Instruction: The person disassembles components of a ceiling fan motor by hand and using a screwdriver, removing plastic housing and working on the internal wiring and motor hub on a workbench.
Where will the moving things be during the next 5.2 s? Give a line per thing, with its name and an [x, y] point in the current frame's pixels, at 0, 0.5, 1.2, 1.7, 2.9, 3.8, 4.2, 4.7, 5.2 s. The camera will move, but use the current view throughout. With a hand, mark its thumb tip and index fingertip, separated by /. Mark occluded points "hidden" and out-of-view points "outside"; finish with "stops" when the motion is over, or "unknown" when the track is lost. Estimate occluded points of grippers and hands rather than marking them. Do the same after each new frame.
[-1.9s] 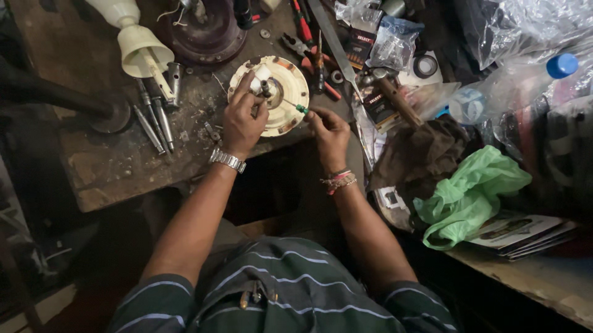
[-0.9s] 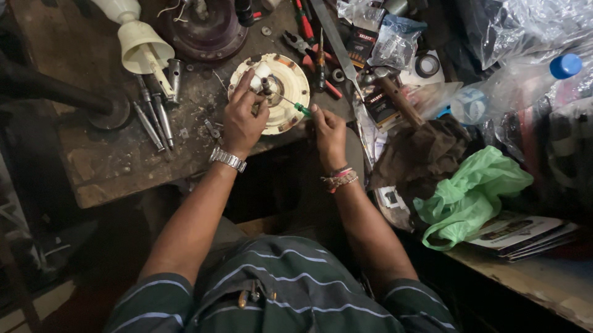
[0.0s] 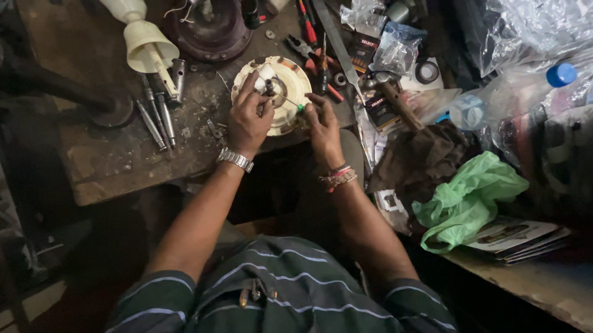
right hand: [311, 110]/[309, 102] [303, 107]/[305, 97] [303, 106]/[301, 102] [306, 104]/[304, 101] [301, 110]/[300, 104] stops

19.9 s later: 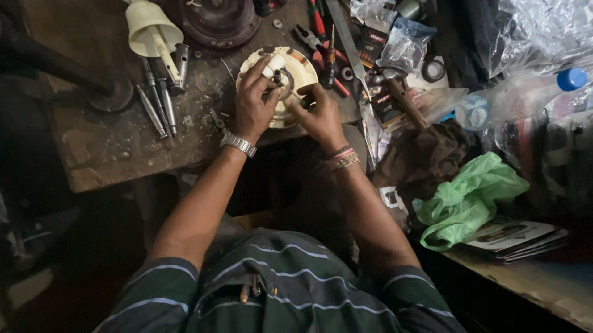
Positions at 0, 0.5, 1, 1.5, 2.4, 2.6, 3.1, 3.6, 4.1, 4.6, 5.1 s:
small green-handled screwdriver: [303, 102] [302, 102] [302, 106] [298, 98] [340, 111] [339, 112] [285, 112] [306, 102] [308, 93] [304, 95] [302, 93]
left hand: [276, 90]/[273, 89] [277, 91]/[275, 89] [277, 92]/[274, 89] [277, 91]/[274, 88] [237, 110]/[231, 97] [243, 117]/[238, 106] [261, 110]/[259, 98] [283, 106]/[287, 93] [284, 101]/[281, 100] [280, 102]/[279, 103] [273, 94]/[273, 93]
right hand: [292, 102]/[304, 93] [297, 106]/[302, 95] [293, 106]/[298, 92] [302, 95]/[297, 98] [338, 113]/[338, 103] [336, 113]/[336, 104] [283, 121]/[286, 106] [291, 107]/[292, 100] [291, 96]/[293, 95] [291, 97]/[286, 93] [286, 93]/[282, 93]

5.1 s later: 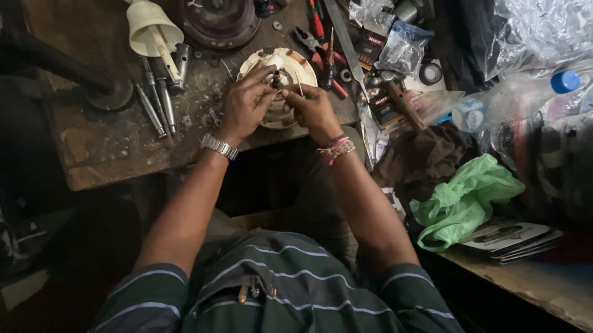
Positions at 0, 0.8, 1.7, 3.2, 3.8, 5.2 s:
small green-handled screwdriver: [302, 93] [338, 113] [317, 115] [305, 102] stops
right hand: [286, 93]/[282, 94] [326, 111]/[325, 109] [311, 122]/[311, 104] [305, 104]/[306, 102] [305, 103]/[309, 97] [303, 105]/[308, 94]

